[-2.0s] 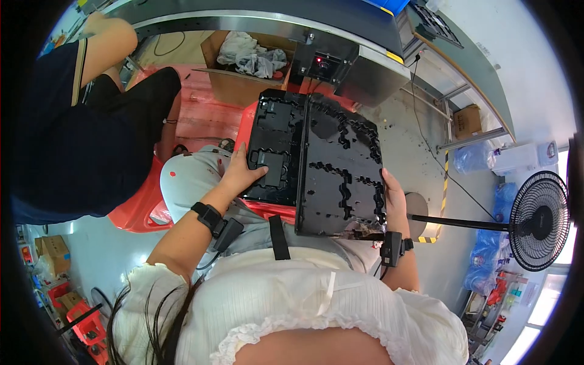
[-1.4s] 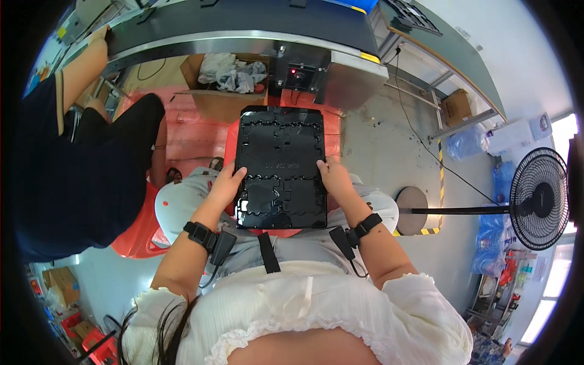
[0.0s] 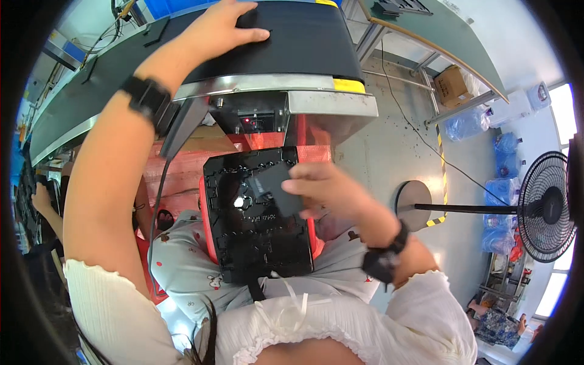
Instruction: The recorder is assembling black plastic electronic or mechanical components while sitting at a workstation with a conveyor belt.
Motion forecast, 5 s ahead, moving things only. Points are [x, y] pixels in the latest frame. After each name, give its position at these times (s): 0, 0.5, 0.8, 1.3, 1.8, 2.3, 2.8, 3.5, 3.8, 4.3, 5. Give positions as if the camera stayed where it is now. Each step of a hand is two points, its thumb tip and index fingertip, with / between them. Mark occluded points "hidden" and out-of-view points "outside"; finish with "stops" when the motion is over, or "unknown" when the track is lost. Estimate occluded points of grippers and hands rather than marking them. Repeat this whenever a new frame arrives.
black molded plastic tray: hidden [44, 153] [44, 153] [44, 153] [44, 153] [44, 153] [44, 153] [218, 173] [231, 215] [256, 220] [259, 212]
small flat black component: [246, 18] [228, 186] [234, 183] [235, 189] [230, 194] [230, 194] [230, 194] hidden hidden hidden hidden
small flat black component: [155, 32] [155, 32] [155, 32] [302, 8] [337, 42] [282, 237] [282, 264] hidden hidden hidden hidden
small flat black component: [89, 69] [89, 69] [89, 69] [89, 69] [148, 112] [248, 174] [238, 260] hidden hidden hidden hidden
left hand: [261, 33]/[252, 6] [231, 209]/[229, 172] [236, 205]/[237, 180] [227, 214]/[242, 187] [232, 18]/outside [246, 175]/[246, 126] [245, 265]/[244, 237] [178, 231]/[182, 205] [210, 243]/[209, 238] [224, 249]/[216, 236] [201, 234]/[198, 223]
right hand: [286, 183]/[290, 190] [271, 209]/[266, 185] [268, 208]/[267, 179] [298, 10]/outside [363, 53]/[362, 32] [292, 257]/[284, 237] [272, 212]/[264, 194] [247, 316]/[243, 292] [282, 258]/[274, 234] [295, 216]/[310, 197] [308, 201]/[316, 193]

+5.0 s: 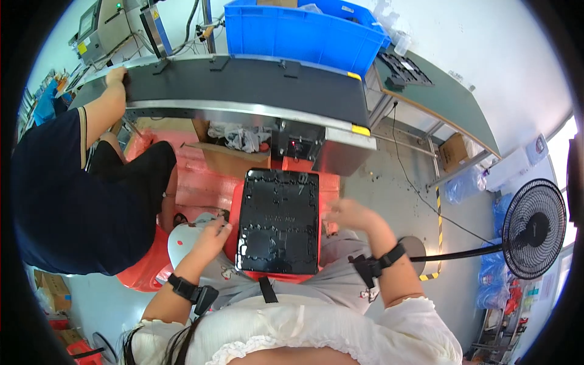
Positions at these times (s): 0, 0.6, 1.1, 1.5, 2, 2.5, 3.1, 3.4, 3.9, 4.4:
small flat black component: [290, 68] [337, 70] [300, 185] [300, 191] stops
small flat black component: [218, 63] [266, 67] [278, 100] [269, 189] [267, 195] [265, 190] stops
small flat black component: [160, 67] [160, 67] [160, 67] [160, 67] [160, 67] [318, 71] [305, 217] [298, 240] [296, 236] [295, 246]
small flat black component: hidden [182, 59] [182, 59] [182, 59] [182, 59] [231, 66] [265, 73] [280, 82] [310, 170] [259, 239]
left hand: [228, 224]/[225, 218] [266, 78]/[271, 63] [285, 114]/[282, 82] [274, 206]/[274, 175] [271, 210]/[272, 190] [245, 79]/[249, 66] [263, 79]/[265, 62] [279, 92]/[277, 71] [302, 192]/[309, 152] [262, 258]/[265, 230]
right hand: [322, 212]/[328, 211] [341, 79]/[345, 67] [300, 191]/[296, 180] [300, 214]/[305, 200] [319, 102]/[313, 90] [318, 81]/[318, 66] [301, 232]/[298, 219] [295, 264]/[295, 241] [286, 256]/[295, 226] [305, 235]/[299, 223]

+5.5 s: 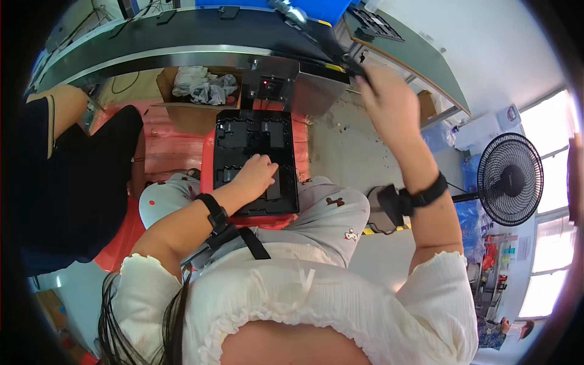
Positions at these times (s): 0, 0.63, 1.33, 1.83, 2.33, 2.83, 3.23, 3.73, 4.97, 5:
black molded plastic tray: [319, 38] [371, 178] [256, 160] [259, 165] stops
small flat black component: [229, 12] [229, 12] [229, 12] [358, 62] [282, 131] [283, 141] stops
small flat black component: [165, 16] [165, 16] [165, 16] [291, 20] [282, 68] [238, 144] [251, 134] stops
small flat black component: [117, 29] [117, 29] [117, 29] [117, 29] [117, 29] [117, 29] [117, 29] [352, 45] [277, 192] [277, 192]
small flat black component: hidden hidden [124, 33] [124, 33] [124, 33] [124, 33] [124, 33] [256, 23] [240, 193] [240, 195]
left hand: [271, 181]/[274, 170] [273, 180]/[276, 167] [231, 149]/[222, 126] [288, 34]/[292, 21] [259, 90]/[273, 50] [234, 162]/[241, 137] [243, 153]/[248, 135] [266, 23]/[270, 12] [232, 202]/[239, 186] [232, 203]/[238, 187]
right hand: [359, 85]/[363, 67] [394, 207]/[396, 185] [334, 22]/[345, 31] [358, 65]/[351, 79] [276, 149]/[285, 135] [272, 164]/[275, 141] [322, 14]/[335, 20] [352, 47]/[350, 58] [291, 102]/[295, 65] [289, 92]/[289, 55]

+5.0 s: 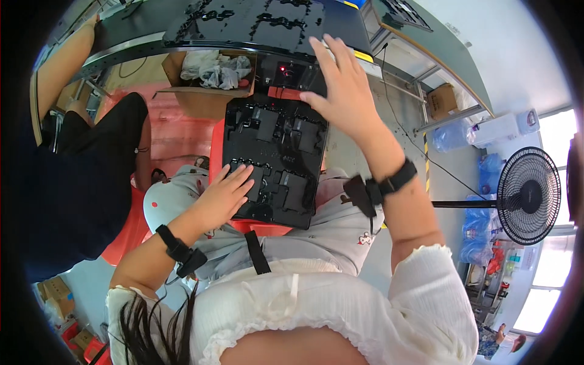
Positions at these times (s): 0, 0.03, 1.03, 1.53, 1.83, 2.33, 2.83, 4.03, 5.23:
black molded plastic tray: [248, 22] [248, 22] [281, 154] [269, 169] [269, 164] stops
small flat black component: hidden hidden outside outside outside outside [344, 7] [293, 137] [275, 141]
small flat black component: hidden hidden outside outside outside outside outside [258, 126] [230, 144]
small flat black component: hidden hidden hidden [116, 11] [116, 11] [116, 11] [116, 11] [116, 11] [356, 16]
left hand: [243, 202]/[250, 184] [243, 203]/[250, 185] [195, 138]/[222, 141] [232, 146]/[225, 134] [229, 151]/[219, 140] [221, 148]/[212, 146] [224, 44]/[224, 39] [241, 143]/[260, 115] outside
right hand: [312, 94]/[319, 51] [311, 82]/[312, 40] [260, 281]/[239, 251] [301, 171]/[313, 175] [303, 164]/[311, 164] [300, 159]/[312, 148] [347, 20]/[344, 1] [304, 145]/[300, 129] [352, 15]/[368, 25]

